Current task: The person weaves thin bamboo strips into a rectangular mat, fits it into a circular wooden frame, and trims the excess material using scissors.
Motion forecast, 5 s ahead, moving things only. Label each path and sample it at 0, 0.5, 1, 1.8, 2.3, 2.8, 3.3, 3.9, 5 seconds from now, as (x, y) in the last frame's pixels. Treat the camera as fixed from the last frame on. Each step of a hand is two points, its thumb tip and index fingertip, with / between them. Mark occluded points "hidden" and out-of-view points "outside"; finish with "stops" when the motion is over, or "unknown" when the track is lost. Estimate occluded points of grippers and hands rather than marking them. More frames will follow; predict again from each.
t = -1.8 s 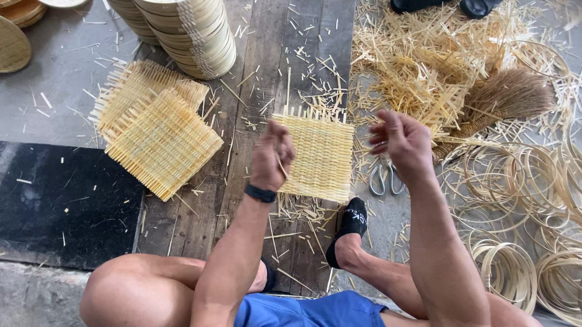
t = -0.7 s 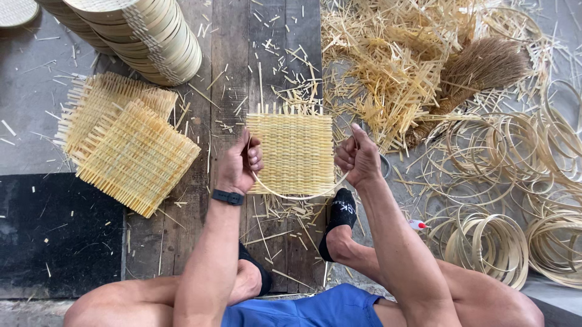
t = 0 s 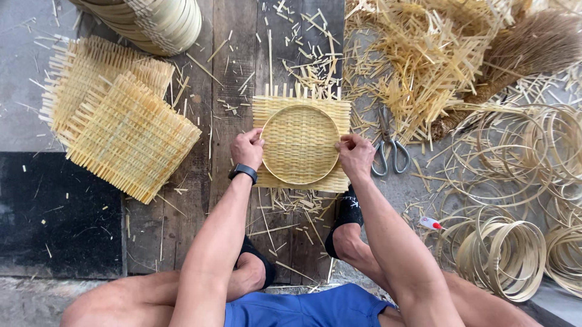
woven bamboo mat: (301, 144) (301, 144) (301, 144) (301, 144) (311, 134) (317, 133) (312, 139) (310, 145) (305, 148)
left hand: (262, 141)/(261, 130) (265, 139)/(259, 137) (267, 141)/(261, 140) (266, 142)/(262, 140) (308, 115)/(308, 111) (308, 113)/(309, 109) (313, 106)/(302, 118) (309, 110)/(301, 120) (278, 118)/(276, 131)
right hand: (338, 143)/(343, 138) (341, 142)/(346, 139) (342, 146)/(347, 142) (338, 146)/(344, 142) (283, 184)/(285, 152) (287, 183)/(286, 151) (323, 110)/(322, 123) (332, 114)/(326, 132) (308, 95)/(307, 101)

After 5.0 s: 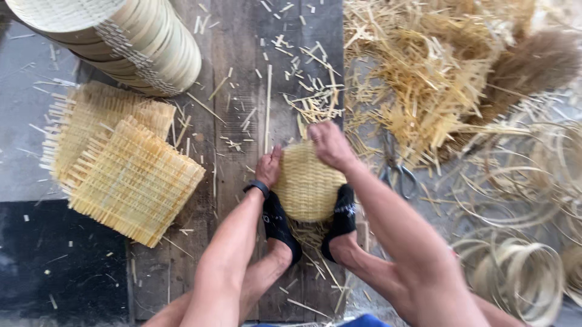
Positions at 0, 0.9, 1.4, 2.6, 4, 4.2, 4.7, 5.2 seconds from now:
woven bamboo mat: (309, 182) (303, 153) (314, 150) (309, 163) stops
round wooden mold with handle: hidden (306, 182) (318, 180) (313, 191) (313, 189) (313, 189) (316, 192) (317, 193)
metal scissors: (397, 169) (390, 163) (391, 193) (363, 177) (365, 174) (363, 168) (359, 173) (353, 172)
left hand: (282, 146)/(281, 156) (323, 205)/(296, 167) (331, 198)/(336, 174) (327, 208)/(325, 173) (333, 203)/(327, 164) (329, 202)/(325, 164) (332, 207)/(332, 176) (324, 213)/(337, 191)
right hand: (309, 127)/(308, 130) (388, 191)/(404, 174) (380, 209)/(392, 211) (378, 180)/(381, 173) (375, 175)/(382, 170) (361, 179)/(381, 163) (360, 184)/(377, 169) (360, 180)/(377, 176)

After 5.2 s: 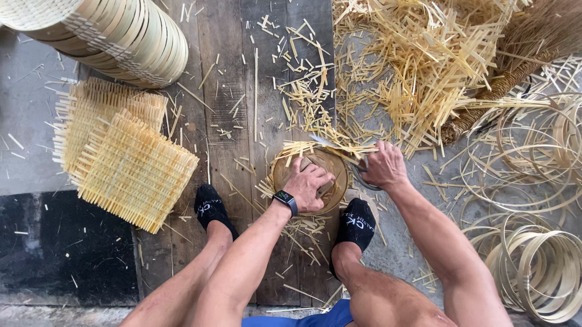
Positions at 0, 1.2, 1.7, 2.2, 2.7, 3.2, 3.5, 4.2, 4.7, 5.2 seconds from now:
woven bamboo mat: (307, 150) (310, 147) (312, 143) (309, 153) (305, 157) (307, 143) (314, 143) (317, 148) (326, 153) (318, 149)
metal scissors: (353, 159) (369, 163) (361, 158) (352, 157) (346, 159) (390, 161) (362, 174) (397, 162) stops
left hand: (317, 201)/(331, 178) (316, 202)/(324, 161) (330, 181)/(309, 153) (326, 202)/(327, 169) (317, 211)/(328, 188) (323, 170)/(291, 149) (326, 177)/(307, 151) (318, 166)/(302, 155) (320, 148)/(314, 145) (280, 170)/(276, 174)
right hand: (361, 167)/(379, 163) (380, 165)/(387, 156) (366, 166)/(381, 153) (357, 165)/(371, 150) (351, 171)/(364, 153) (380, 166)/(390, 172) (363, 189)/(380, 174) (392, 181)/(416, 169) (344, 168)/(346, 167) (348, 184)/(349, 185)

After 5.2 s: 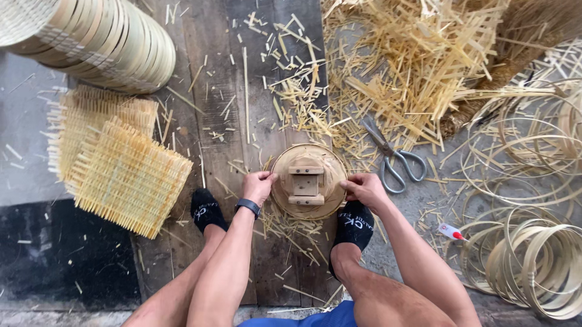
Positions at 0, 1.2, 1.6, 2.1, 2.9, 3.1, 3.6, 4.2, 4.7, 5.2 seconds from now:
woven bamboo mat: (308, 149) (292, 143) (299, 169) (308, 162) (265, 159) outside stops
thin bamboo hoop: (308, 182) (294, 178) (301, 172) (309, 168) (266, 159) outside stops
round wooden mold with handle: (307, 182) (297, 176) (312, 179) (315, 174) (367, 181) (351, 181) (294, 179) (289, 174) (293, 187) hidden
woven bamboo mat: (132, 179) (132, 179) (132, 179) (132, 179) (132, 179) (132, 179) (132, 179) (131, 174) (238, 158) (289, 175)
left hand: (274, 171)/(270, 175) (288, 207)/(290, 205) (289, 191)/(275, 161) (294, 168)/(296, 155) (244, 171)/(251, 174) (244, 121)/(259, 119) (258, 173)/(252, 163) (164, 203)/(154, 187) (241, 187)/(244, 194) (251, 180)/(236, 175)
right hand: (342, 182)/(343, 182) (332, 189)/(336, 188) (317, 186)/(328, 174) (312, 185)/(333, 173) (378, 190)/(379, 172) (365, 190)/(362, 175) (329, 180)/(322, 178) (326, 191)/(320, 199) (352, 172)/(332, 176) (326, 178)/(328, 172)

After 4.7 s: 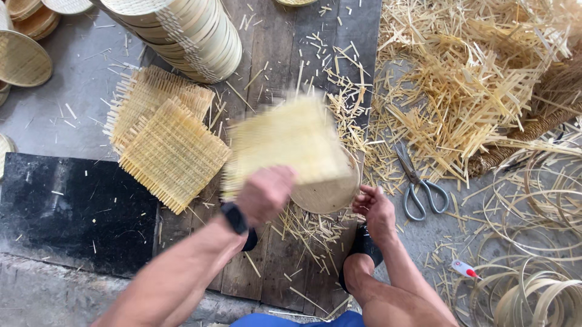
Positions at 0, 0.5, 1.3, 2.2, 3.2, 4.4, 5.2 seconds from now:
woven bamboo mat: (286, 150) (319, 179) (320, 173) (328, 167) (325, 178) stops
thin bamboo hoop: hidden hidden hidden (533, 256) (386, 273) (335, 200) (327, 171)
left hand: (284, 175)/(285, 183) (283, 177)/(269, 171) (312, 210)/(328, 186) (318, 212)/(336, 183) (354, 186)/(363, 197) (280, 151)/(290, 159) (285, 162)/(283, 158)
right hand: (381, 186)/(361, 187) (355, 187)/(357, 183) (358, 187)/(360, 184) (514, 245)/(517, 240) (382, 226)/(365, 207) (395, 150)/(376, 168) (374, 169)/(378, 162)

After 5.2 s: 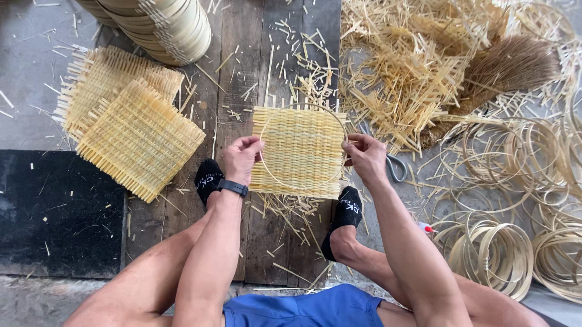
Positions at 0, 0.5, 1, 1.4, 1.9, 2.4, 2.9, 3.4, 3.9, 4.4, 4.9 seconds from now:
woven bamboo mat: (297, 153) (297, 153) (297, 153) (297, 153) (297, 153) (314, 143) (306, 144) (303, 147) (300, 154) (300, 157) (302, 147)
thin bamboo hoop: (302, 148) (300, 155) (302, 157) (301, 160) (301, 161) (313, 156) (306, 155) (301, 157) (298, 163) (299, 164) (299, 152)
left hand: (261, 141)/(258, 137) (265, 155)/(260, 152) (267, 156)/(263, 155) (268, 159)/(263, 155) (266, 156)/(263, 154) (311, 129)/(313, 122) (307, 120)/(304, 122) (305, 119)/(301, 122) (303, 124)/(296, 130) (283, 127)/(281, 137) (303, 133)/(290, 130)
right hand: (345, 143)/(346, 138) (336, 155)/(340, 149) (337, 156)/(340, 152) (336, 158)/(341, 154) (336, 159)/(340, 154) (288, 188)/(290, 159) (315, 121)/(315, 116) (318, 122)/(318, 129) (315, 123)/(310, 142) (289, 118)/(296, 134) (385, 116)/(387, 122)

